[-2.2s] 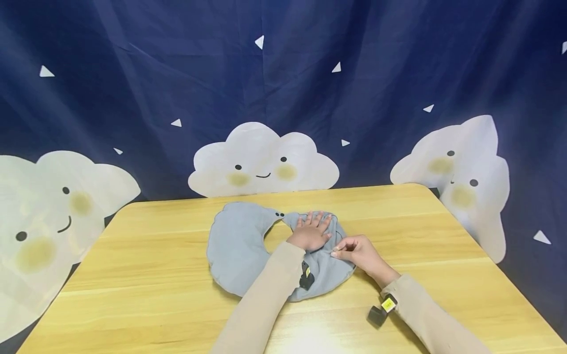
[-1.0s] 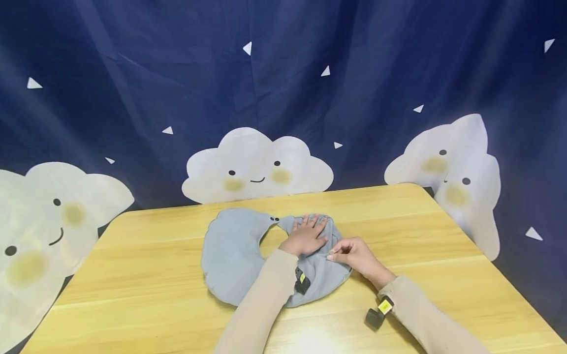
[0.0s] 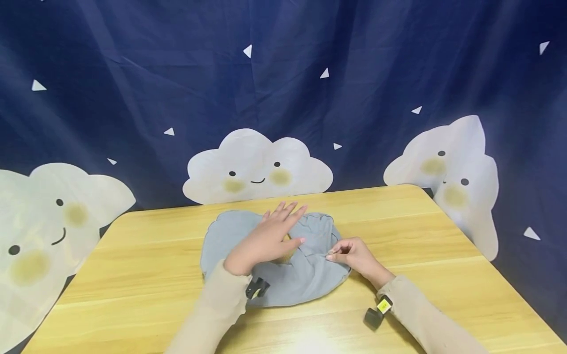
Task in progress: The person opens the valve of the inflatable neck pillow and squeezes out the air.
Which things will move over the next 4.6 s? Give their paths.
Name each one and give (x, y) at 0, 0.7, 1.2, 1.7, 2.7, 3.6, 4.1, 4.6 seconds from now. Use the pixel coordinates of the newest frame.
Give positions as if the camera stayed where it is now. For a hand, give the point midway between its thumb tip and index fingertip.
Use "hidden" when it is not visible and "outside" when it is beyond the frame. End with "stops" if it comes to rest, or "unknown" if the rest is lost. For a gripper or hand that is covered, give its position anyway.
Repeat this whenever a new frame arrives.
left hand: (305, 223) (259, 238) (243, 244) (244, 244) (251, 258) (255, 264) (255, 263) (255, 269)

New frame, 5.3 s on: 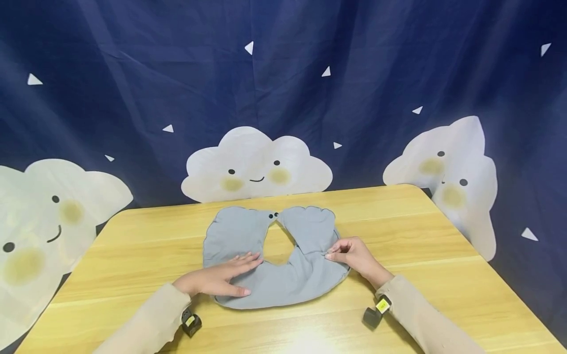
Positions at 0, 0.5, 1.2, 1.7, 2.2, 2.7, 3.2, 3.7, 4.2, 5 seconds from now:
left hand: (253, 276) (255, 279) (256, 280) (266, 279) (276, 289) unknown

